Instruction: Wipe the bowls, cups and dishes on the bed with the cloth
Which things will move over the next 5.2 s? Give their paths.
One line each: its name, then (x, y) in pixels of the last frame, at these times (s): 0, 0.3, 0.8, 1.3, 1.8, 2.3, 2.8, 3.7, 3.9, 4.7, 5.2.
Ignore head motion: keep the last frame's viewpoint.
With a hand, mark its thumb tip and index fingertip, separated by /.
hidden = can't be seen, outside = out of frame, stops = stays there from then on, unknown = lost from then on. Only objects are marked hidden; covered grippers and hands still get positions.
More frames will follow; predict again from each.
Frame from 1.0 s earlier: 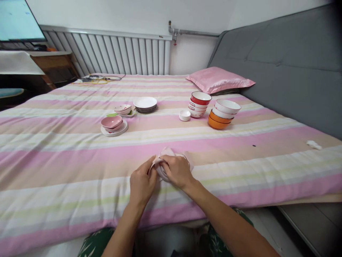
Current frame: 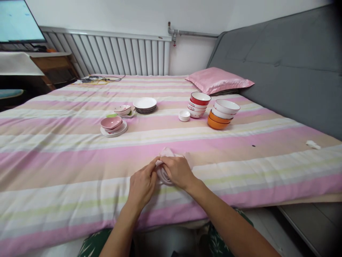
small white dish: (158, 164) (157, 162) (156, 162) (155, 164) (156, 163) (155, 164) (157, 163) (159, 161) (158, 165) (151, 160) (147, 158)
pale pink cloth: (167, 166) (168, 167) (167, 168) (167, 167) (167, 168) (166, 168) (168, 168) (167, 167) (167, 168) (167, 159) (172, 162)
left hand: (152, 170)/(158, 157) (157, 165)/(153, 154) (153, 167)/(154, 153) (154, 166)/(153, 156) (154, 166)/(154, 154) (154, 166)/(151, 154) (154, 167)/(155, 154) (158, 166)/(156, 153) (156, 169)/(158, 156) (154, 165)/(147, 155) (141, 156)/(150, 150)
right hand: (164, 163)/(160, 164) (166, 156)/(164, 160) (166, 158)/(163, 162) (165, 159)/(163, 163) (167, 157)/(164, 161) (165, 158)/(162, 162) (167, 157)/(164, 161) (166, 155)/(165, 161) (167, 158)/(163, 159) (157, 162)/(151, 154) (148, 178)/(145, 158)

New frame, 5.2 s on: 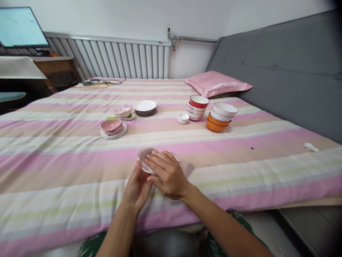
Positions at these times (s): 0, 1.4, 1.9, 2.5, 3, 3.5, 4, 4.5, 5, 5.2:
small white dish: (146, 161) (146, 165) (141, 159) (139, 160) (142, 163) (151, 165) (154, 158) (153, 163) (152, 159) (149, 157)
pale pink cloth: (170, 164) (166, 163) (170, 165) (164, 173) (165, 169) (164, 172) (169, 172) (165, 174) (169, 171) (167, 174)
left hand: (140, 159)/(149, 153) (135, 159)/(148, 154) (138, 162)/(139, 152) (149, 163)/(135, 153) (150, 167)/(135, 153) (157, 172)/(152, 156) (154, 164)/(154, 158) (154, 170)/(151, 154) (152, 165)/(150, 155) (149, 162)/(151, 157)
right hand: (147, 180)/(143, 160) (141, 186)/(140, 159) (149, 175)/(140, 169) (153, 164)/(150, 157) (151, 168)/(142, 167) (157, 160)/(156, 154) (163, 153)/(161, 148) (158, 162)/(154, 158) (160, 157)/(156, 157) (159, 158)/(154, 159)

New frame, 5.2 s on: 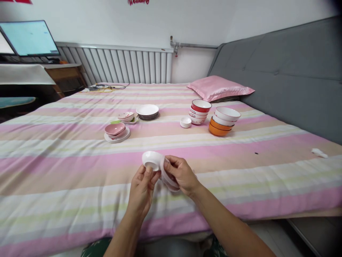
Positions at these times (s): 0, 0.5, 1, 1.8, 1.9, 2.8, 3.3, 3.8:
pale pink cloth: (170, 179) (170, 176) (165, 177) (168, 176) (169, 177) (167, 173) stops
left hand: (152, 167)/(154, 161) (155, 169)/(148, 157) (155, 173)/(154, 163) (156, 168)/(153, 164) (158, 169)/(154, 165) (160, 170)/(155, 164) (160, 171)/(155, 164) (156, 168)/(156, 165)
right hand: (162, 163)/(158, 163) (162, 163)/(160, 163) (159, 168)/(158, 169) (161, 164)/(161, 166) (163, 162)/(162, 164) (162, 166)/(163, 160) (163, 166)/(162, 166) (161, 164)/(162, 169)

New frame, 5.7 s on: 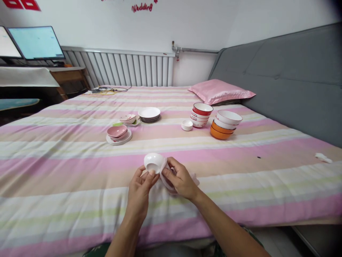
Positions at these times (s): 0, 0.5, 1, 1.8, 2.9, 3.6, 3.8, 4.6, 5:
small white dish: (154, 163) (156, 166) (158, 169) (155, 166) (152, 163) (156, 167) (157, 167) (158, 169) (157, 172)
left hand: (155, 171)/(152, 166) (159, 174)/(150, 162) (158, 175)/(153, 162) (155, 173)/(154, 164) (150, 168)/(148, 163) (154, 172)/(148, 163) (154, 173)/(148, 163) (158, 176)/(154, 165) (159, 179)/(157, 166)
right hand: (163, 169)/(161, 167) (164, 166)/(167, 170) (163, 170)/(163, 171) (164, 170)/(165, 172) (159, 173)/(158, 172) (162, 171)/(166, 172) (163, 171)/(167, 172) (164, 168)/(168, 161) (162, 169)/(160, 167)

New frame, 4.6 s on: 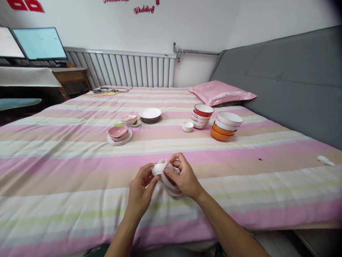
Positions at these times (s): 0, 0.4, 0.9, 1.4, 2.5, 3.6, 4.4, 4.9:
small white dish: (159, 170) (157, 173) (157, 172) (156, 170) (153, 165) (152, 166) (151, 174) (146, 172)
pale pink cloth: (172, 181) (168, 182) (169, 182) (172, 183) (169, 184) (172, 180) (168, 174) (166, 178)
left hand: (159, 177)/(155, 166) (160, 180)/(158, 167) (158, 177)/(156, 167) (155, 173)/(150, 163) (154, 171)/(158, 172) (148, 169)/(148, 159) (145, 173)/(150, 166) (138, 169)/(144, 163)
right hand: (165, 169)/(169, 162) (163, 170)/(161, 168) (163, 171)/(162, 172) (165, 169)/(163, 174) (160, 175)/(159, 179) (158, 177)/(153, 172) (155, 195)/(147, 167) (156, 189)/(146, 180)

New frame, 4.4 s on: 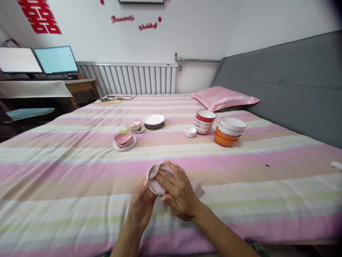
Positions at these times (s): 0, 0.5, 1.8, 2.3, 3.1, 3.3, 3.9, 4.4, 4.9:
small white dish: (156, 179) (151, 178) (164, 181) (160, 179) (158, 176) (160, 178) (166, 172) (165, 176) (162, 172)
pale pink cloth: (172, 180) (170, 184) (171, 194) (174, 184) (174, 191) (175, 192) (175, 189) stops
left hand: (150, 178)/(155, 172) (143, 175)/(149, 169) (163, 183)/(166, 181) (165, 186)/(158, 168) (162, 184)/(153, 167) (164, 186)/(155, 167) (164, 181)/(155, 168) (160, 183)/(164, 166) (160, 178)/(158, 169)
right hand: (160, 200)/(152, 173) (161, 194)/(151, 185) (168, 177)/(162, 176) (174, 166)/(170, 163) (165, 177)/(165, 172) (166, 177)/(165, 175) (175, 167)/(171, 165) (166, 182)/(167, 182) (170, 174)/(168, 173)

